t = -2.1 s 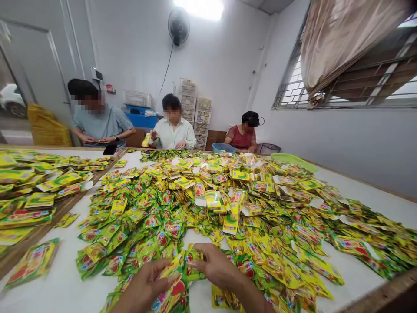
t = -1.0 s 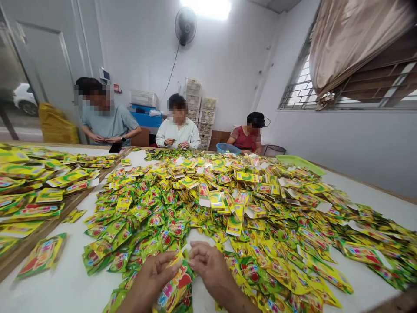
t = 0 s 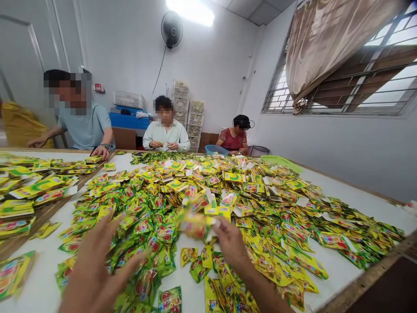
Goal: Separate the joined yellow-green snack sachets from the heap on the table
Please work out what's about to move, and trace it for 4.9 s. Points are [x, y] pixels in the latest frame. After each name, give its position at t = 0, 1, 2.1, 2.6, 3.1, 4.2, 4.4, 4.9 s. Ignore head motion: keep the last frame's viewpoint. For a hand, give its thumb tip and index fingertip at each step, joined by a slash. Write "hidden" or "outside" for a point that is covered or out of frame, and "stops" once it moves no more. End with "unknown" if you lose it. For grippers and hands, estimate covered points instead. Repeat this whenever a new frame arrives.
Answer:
yellow-green snack box: [195, 226] [160, 282] [161, 302] stops
yellow snack sachet: [189, 256] [186, 260] [165, 272] [167, 269] [165, 273] [164, 280] [171, 274] [172, 265]
green snack sachet: hidden hidden [199, 262] [182, 264] [180, 281] [180, 276] [181, 260] [173, 278]
left hand: [155, 257]/[142, 219] [163, 272]/[158, 264] [170, 264]/[165, 266] [177, 271]/[170, 275] [180, 281]/[164, 282] [172, 261]/[171, 273] [169, 256]/[169, 271] [171, 271]/[168, 262]
right hand: [214, 227]/[209, 225] [187, 258]/[189, 264] [202, 260]/[194, 260] [174, 268]/[172, 267] [178, 274]/[183, 281] [179, 272]/[188, 275] [177, 263]/[189, 271] [177, 271]/[176, 270]

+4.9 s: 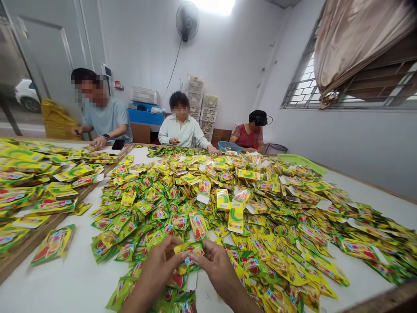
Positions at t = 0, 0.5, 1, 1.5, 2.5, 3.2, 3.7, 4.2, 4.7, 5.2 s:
yellow-green snack box: [179, 279] [178, 253] [178, 272] [179, 270] [176, 274] hidden hidden hidden hidden hidden
yellow snack sachet: [188, 250] [201, 247] hidden hidden hidden hidden hidden hidden hidden hidden
green snack sachet: [189, 261] [210, 243] [198, 240] [197, 247] hidden hidden hidden hidden hidden hidden
yellow snack sachet: hidden hidden hidden hidden [221, 250] [221, 250] [221, 250] [193, 258] [197, 263] hidden
green snack sachet: hidden hidden hidden hidden hidden [230, 252] [204, 265] [215, 251] [204, 262] [232, 240]
left hand: [187, 254]/[184, 246] [184, 253]/[179, 259] [188, 253]/[181, 255] [188, 255]/[185, 251] [186, 251]/[187, 252] unknown
right hand: [193, 254]/[192, 254] [209, 243]/[209, 241] [198, 241]/[198, 238] [194, 253]/[200, 251] [183, 264]/[178, 272] [226, 243]/[224, 242] [207, 269]/[201, 249] [211, 254]/[212, 241] [201, 268]/[206, 240] [229, 234]/[229, 229]

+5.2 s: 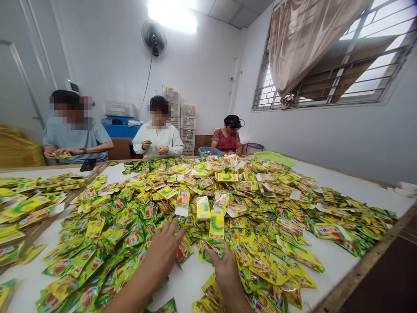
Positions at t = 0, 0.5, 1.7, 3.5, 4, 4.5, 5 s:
yellow-green snack box: [181, 249] [188, 259] [170, 294] hidden hidden hidden hidden
green snack sachet: [212, 250] [217, 245] [187, 265] hidden hidden hidden hidden
yellow snack sachet: hidden hidden hidden [192, 301] [185, 290] [181, 283] hidden
green snack sachet: hidden hidden hidden [207, 280] [209, 271] [194, 285] [216, 234]
left hand: [174, 243]/[184, 230] [185, 267]/[184, 262] [176, 275]/[176, 281] unknown
right hand: [207, 245]/[210, 239] [210, 242]/[212, 236] [186, 267]/[187, 268] [214, 291]/[204, 266] [207, 271]/[205, 264] [186, 292]/[184, 280] [215, 229]/[215, 226]

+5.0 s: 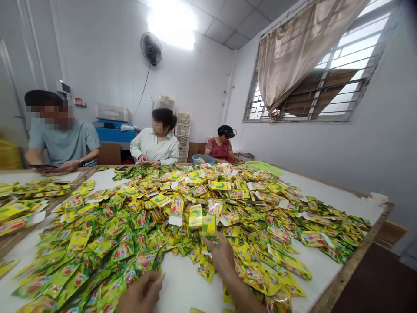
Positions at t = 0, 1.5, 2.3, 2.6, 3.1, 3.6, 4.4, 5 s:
yellow-green snack box: [209, 228] [165, 295] [161, 307] [159, 309] hidden hidden hidden hidden
green snack sachet: [210, 244] [191, 262] [181, 277] hidden hidden hidden hidden hidden
left hand: [164, 274]/[162, 280] [173, 285]/[172, 276] [177, 292]/[181, 278] [180, 299]/[182, 287] unknown
right hand: [209, 239]/[208, 236] [181, 267]/[185, 259] [177, 281]/[178, 285] [175, 278]/[173, 297] [189, 289]/[189, 289] [198, 283]/[192, 261] [176, 286]/[182, 295] [167, 293]/[167, 292]

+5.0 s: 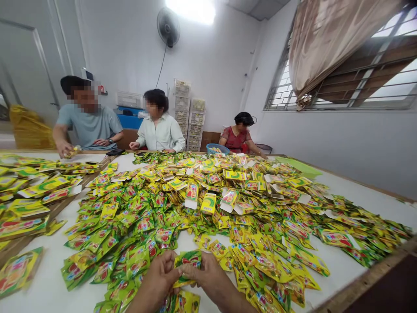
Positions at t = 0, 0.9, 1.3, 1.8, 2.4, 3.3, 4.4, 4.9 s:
yellow-green snack box: [208, 204] [199, 199] [162, 258] [163, 245] [170, 262] [177, 262] [174, 262] hidden
green and yellow sachet pair: [188, 266] [189, 260] [189, 257] [197, 252] [198, 257] [197, 254] hidden hidden
left hand: [191, 264]/[178, 267] [162, 234]/[165, 246] [166, 249]/[163, 249] [167, 241]/[147, 222] [170, 256]/[160, 246] [181, 253]/[178, 257] unknown
right hand: [185, 264]/[184, 264] [202, 214]/[201, 212] [194, 253]/[183, 252] [195, 243]/[193, 237] [188, 258]/[191, 256] [189, 250]/[189, 247] [177, 265]/[182, 281] unknown

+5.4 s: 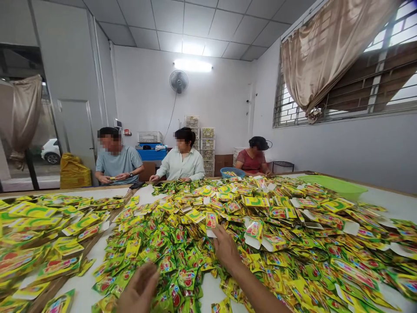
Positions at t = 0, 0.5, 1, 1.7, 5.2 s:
yellow-green snack box: [212, 223] [164, 308] [167, 295] outside hidden
left hand: [154, 272]/[149, 266] [167, 291]/[175, 287] [170, 292]/[167, 294] [187, 300]/[184, 307] [170, 276]/[166, 264]
right hand: [218, 241]/[210, 230] [192, 277]/[187, 277] [204, 262]/[203, 269] [211, 285]/[215, 293] [197, 231]/[189, 228]

